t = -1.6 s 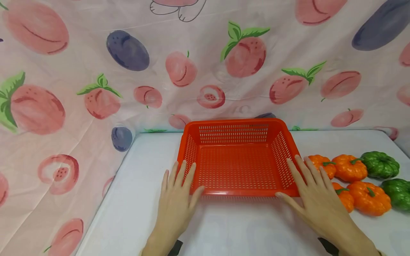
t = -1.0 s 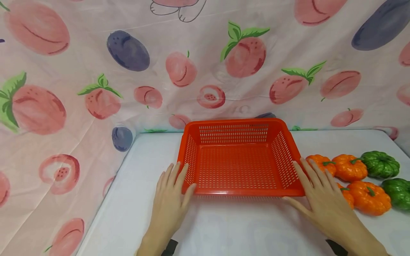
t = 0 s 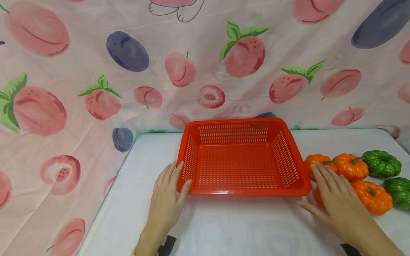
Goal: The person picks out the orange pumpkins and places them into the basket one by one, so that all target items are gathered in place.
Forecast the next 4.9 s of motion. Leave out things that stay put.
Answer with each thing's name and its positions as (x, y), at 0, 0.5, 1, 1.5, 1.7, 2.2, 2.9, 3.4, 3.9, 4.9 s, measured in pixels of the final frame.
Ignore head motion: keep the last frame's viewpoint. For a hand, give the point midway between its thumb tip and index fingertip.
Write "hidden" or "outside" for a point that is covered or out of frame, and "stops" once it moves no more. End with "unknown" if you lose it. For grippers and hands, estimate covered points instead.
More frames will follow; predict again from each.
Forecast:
small orange pumpkin: (324, 197) (324, 197) (324, 197) (324, 197) (332, 197) (332, 196) (332, 194) (332, 189) (331, 181) (327, 169)
right hand: (305, 183) (309, 186) (314, 190) (321, 193) (323, 195) (324, 194) (324, 193) (323, 189) (326, 183) (323, 172)

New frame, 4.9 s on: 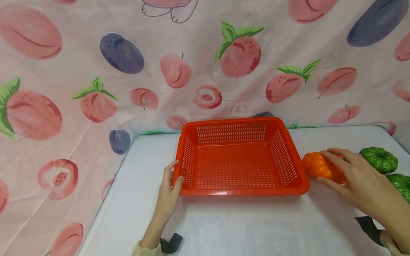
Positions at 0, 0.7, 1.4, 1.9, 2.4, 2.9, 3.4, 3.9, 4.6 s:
small orange pumpkin: (324, 168) (319, 162) (307, 157) (295, 153) (286, 150) (279, 150) (272, 149) (262, 150) (254, 149)
right hand: (321, 170) (314, 165) (301, 158) (288, 153) (281, 153) (274, 152) (266, 151) (258, 151) (249, 151)

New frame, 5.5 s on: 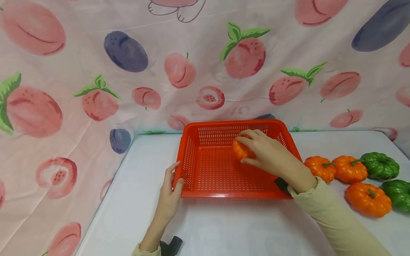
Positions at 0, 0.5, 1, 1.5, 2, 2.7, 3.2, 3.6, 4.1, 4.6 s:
small orange pumpkin: (244, 149) (236, 148) (232, 147) (228, 148) (225, 150) (220, 151) stops
right hand: (240, 151) (231, 149) (226, 148) (224, 151) (220, 152) (215, 152) stops

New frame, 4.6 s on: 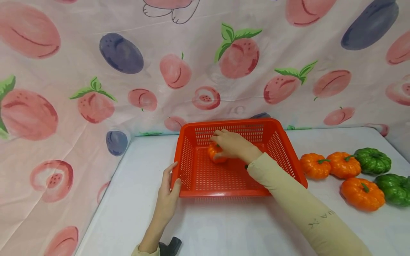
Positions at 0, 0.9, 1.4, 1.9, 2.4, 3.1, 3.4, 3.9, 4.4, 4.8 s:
right hand: (213, 149) (222, 149) (226, 150) (232, 148) (239, 145) (249, 143) (255, 143) (264, 142) (272, 143) (277, 145)

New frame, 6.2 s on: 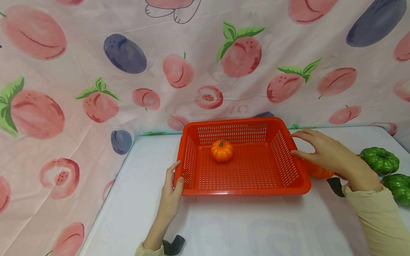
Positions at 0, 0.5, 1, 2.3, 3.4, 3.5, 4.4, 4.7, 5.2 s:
small orange pumpkin: (318, 168) (318, 168) (318, 168) (317, 164) (316, 162) (316, 162) (315, 153) (315, 149) (313, 143)
right hand: (291, 145) (294, 145) (297, 146) (305, 159) (306, 158) (306, 157) (306, 148) (306, 144) (303, 139)

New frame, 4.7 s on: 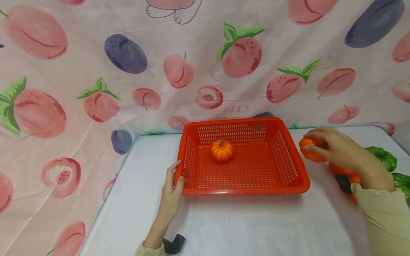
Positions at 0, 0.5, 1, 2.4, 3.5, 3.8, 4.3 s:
small orange pumpkin: (315, 149) (312, 142) (307, 138) (285, 138) (268, 138) (265, 139) (260, 139)
right hand: (305, 144) (302, 139) (297, 135) (276, 136) (259, 137) (257, 137) (252, 138)

